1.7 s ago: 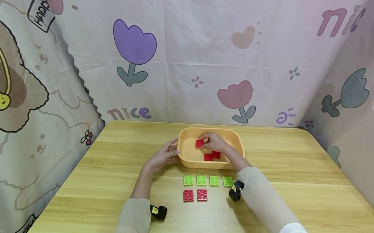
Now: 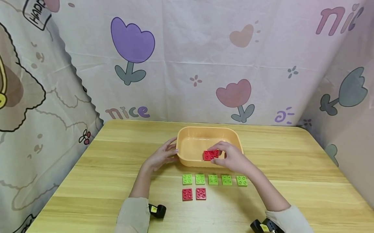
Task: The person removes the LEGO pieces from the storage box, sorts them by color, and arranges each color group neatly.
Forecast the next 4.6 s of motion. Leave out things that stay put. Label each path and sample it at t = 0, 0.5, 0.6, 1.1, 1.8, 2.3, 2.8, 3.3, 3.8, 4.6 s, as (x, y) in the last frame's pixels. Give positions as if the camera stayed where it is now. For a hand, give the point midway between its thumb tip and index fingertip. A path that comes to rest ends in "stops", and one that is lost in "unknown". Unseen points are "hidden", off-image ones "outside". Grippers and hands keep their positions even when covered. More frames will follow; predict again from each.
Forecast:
red square LEGO brick: (209, 155) (214, 173) (215, 176) (215, 186) (215, 193) stops
right hand: (206, 157) (212, 176) (213, 179) (213, 189) (211, 196) (212, 196) (211, 196) (211, 196) (212, 181) (207, 151)

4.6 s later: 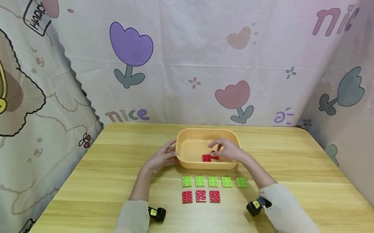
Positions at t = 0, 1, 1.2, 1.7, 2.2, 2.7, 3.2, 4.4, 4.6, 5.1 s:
red square LEGO brick: (206, 158) (206, 158) (206, 157) (207, 153) (208, 152) (213, 157) (221, 170) (229, 194) stops
right hand: (207, 152) (203, 160) (203, 159) (204, 156) (205, 154) (211, 159) (219, 173) (227, 197) stops

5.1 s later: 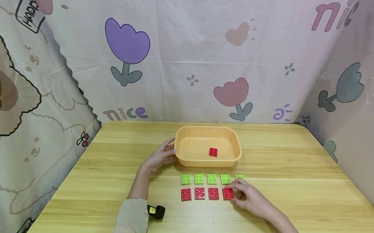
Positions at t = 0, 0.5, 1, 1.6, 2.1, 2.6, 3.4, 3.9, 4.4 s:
red square LEGO brick: (213, 152) (213, 152) (213, 152) (213, 152) (213, 152) (209, 151) (207, 149) (208, 147) (212, 147)
right hand: (225, 196) (225, 195) (224, 188) (217, 153) (211, 150) (207, 152) (205, 151) (206, 149) (210, 149)

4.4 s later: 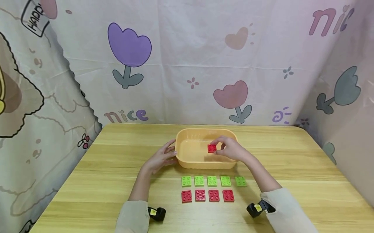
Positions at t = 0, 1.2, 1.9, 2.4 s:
red square LEGO brick: (212, 148) (239, 173) (244, 191) (244, 195)
right hand: (210, 151) (239, 176) (242, 194) (242, 198)

